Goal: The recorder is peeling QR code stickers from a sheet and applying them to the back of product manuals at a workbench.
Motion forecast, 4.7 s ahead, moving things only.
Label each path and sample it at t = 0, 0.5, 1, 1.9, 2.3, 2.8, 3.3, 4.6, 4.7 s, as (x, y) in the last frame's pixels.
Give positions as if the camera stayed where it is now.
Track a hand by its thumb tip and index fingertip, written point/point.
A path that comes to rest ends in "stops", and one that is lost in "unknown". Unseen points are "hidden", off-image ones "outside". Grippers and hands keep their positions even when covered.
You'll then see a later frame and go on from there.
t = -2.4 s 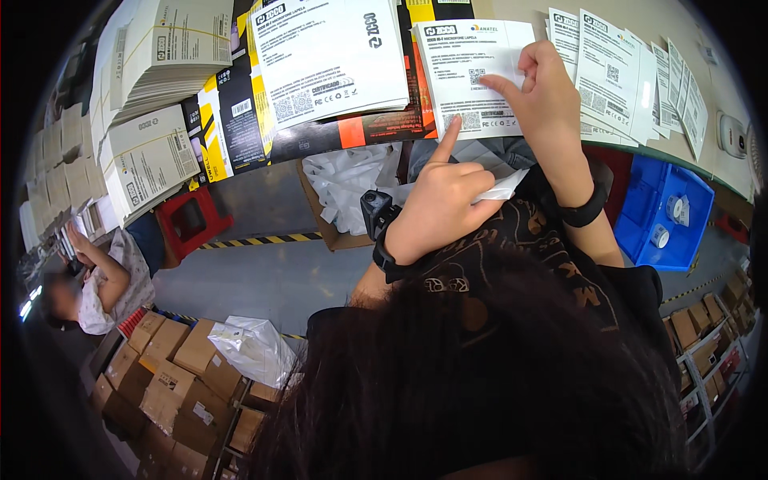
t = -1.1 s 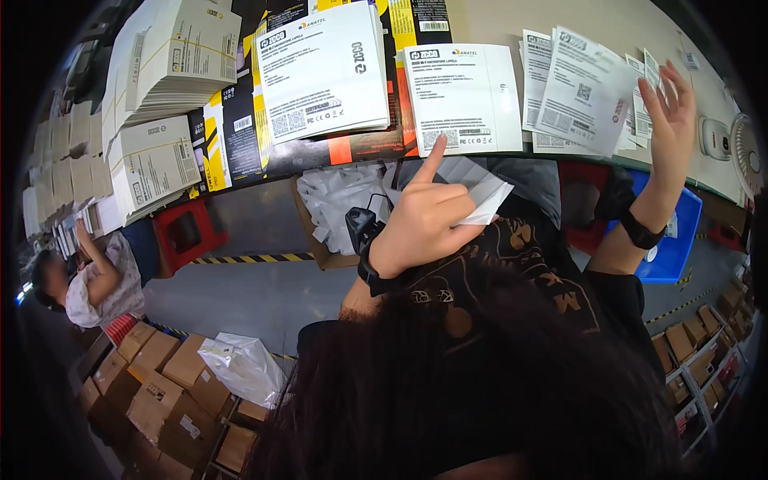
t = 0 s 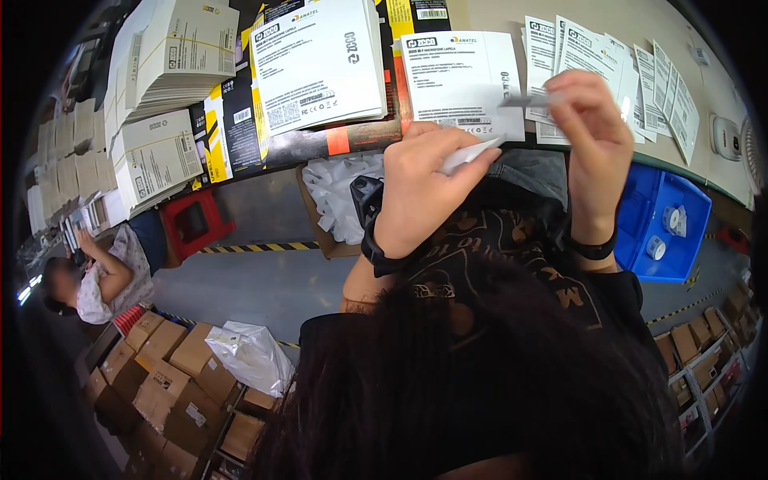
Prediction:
white sticker backing strip: (472, 154) (464, 142) (455, 152) (467, 163) (466, 164) (467, 164) (468, 166) (469, 176) (469, 176)
white printed product manual: (462, 86) (462, 86) (462, 86) (462, 86) (462, 86) (462, 86) (466, 85) (597, 82) (597, 82)
QR code sticker: (526, 101) (473, 59) (498, 52) (501, 19) (498, 19) (493, 20) (534, 1) (462, 87) (462, 87)
QR code sticker: hidden (469, 137) (481, 137) (462, 89) (456, 90) (457, 89) (459, 91) (593, 78) (593, 78)
left hand: (488, 158)/(475, 145) (470, 131)/(459, 123) (474, 147)/(463, 149) (469, 160)/(459, 168) (470, 162)/(458, 169) (470, 162)/(459, 169) (469, 165)/(458, 170) (476, 174)/(468, 173) (476, 173)/(468, 173)
right hand: (533, 113)/(538, 84) (492, 146)/(492, 74) (496, 125)/(511, 56) (485, 85)/(511, 39) (472, 90)/(500, 37) (501, 74)/(506, 27) (517, 58)/(538, 14) (472, 88)/(483, 91) (470, 88)/(483, 91)

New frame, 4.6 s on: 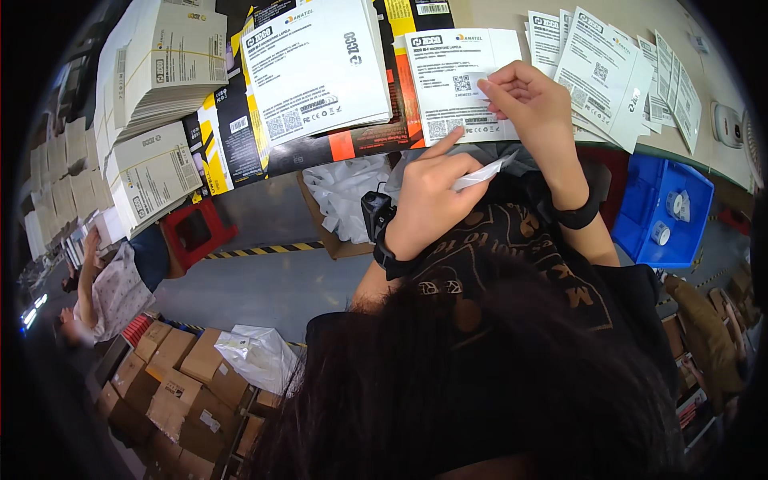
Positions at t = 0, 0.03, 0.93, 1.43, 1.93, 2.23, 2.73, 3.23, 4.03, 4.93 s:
white sticker backing strip: (479, 175) (479, 175) (481, 173) (486, 184) (480, 157) (484, 146) (471, 140) (481, 146) (497, 160) (499, 165)
white printed product manual: (467, 86) (467, 86) (472, 84) (528, 74) (596, 72) stops
QR code sticker: (467, 84) (467, 84) (466, 83) (518, 70) (593, 72) stops
QR code sticker: hidden hidden hidden hidden (510, 149) (489, 142) (557, 28) (505, 46) (501, 2) outside
QR code sticker: hidden hidden hidden hidden hidden hidden hidden (494, 135) (480, 79) (475, 81)
left hand: (486, 173)/(477, 173) (486, 173)/(478, 173) (474, 171)/(466, 178) (481, 180)/(472, 184) (493, 162)/(480, 161) (505, 138)/(489, 120) (486, 148)/(473, 144) (508, 152)/(488, 143) (506, 166)/(490, 158) (506, 170)/(490, 165)
right hand: (478, 84)/(489, 87) (476, 85)/(489, 88) (515, 54)/(525, 33) (579, 55)/(588, 29) (532, 157)/(522, 136) (519, 141)/(517, 133) (578, 91)/(591, 47) (516, 124)/(526, 54) (496, 73)/(512, 21) (524, 51)/(531, 2)

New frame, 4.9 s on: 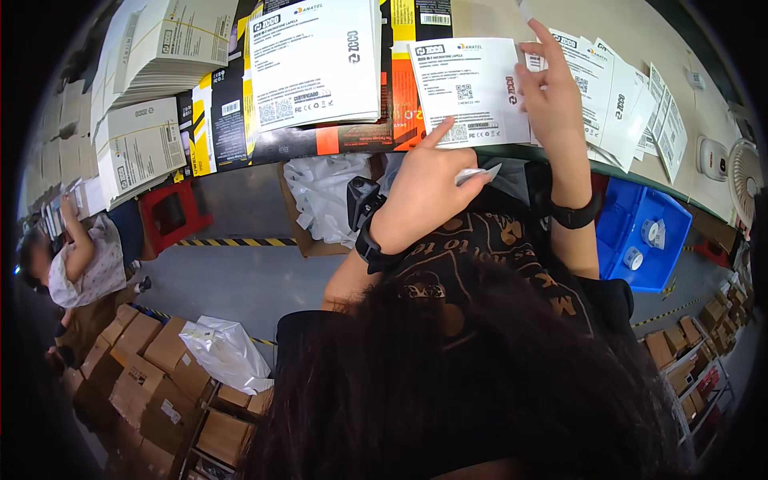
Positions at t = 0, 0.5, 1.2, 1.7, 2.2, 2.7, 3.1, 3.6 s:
white sticker backing strip: (478, 175) (467, 178) (470, 180) (468, 180) (466, 180) (465, 180) (446, 224) (442, 234)
white printed product manual: (470, 92) (469, 90) (605, 119) stops
white printed product manual: hidden hidden (462, 93) (462, 93) (462, 93) (462, 93) (462, 93) (511, 106)
QR code sticker: (526, 10) (548, 2) (633, 49) (464, 91) (463, 93) (460, 92) (458, 93) (516, 111)
QR code sticker: (464, 92) (459, 95) (604, 121) stops
right hand: (517, 69)/(531, 23) (523, 61)/(548, 14) (614, 93)/(635, 74) (481, 91)/(483, 95) (476, 90)/(482, 97) (467, 82)/(505, 83) (457, 134)/(462, 90) (534, 170)/(522, 141)

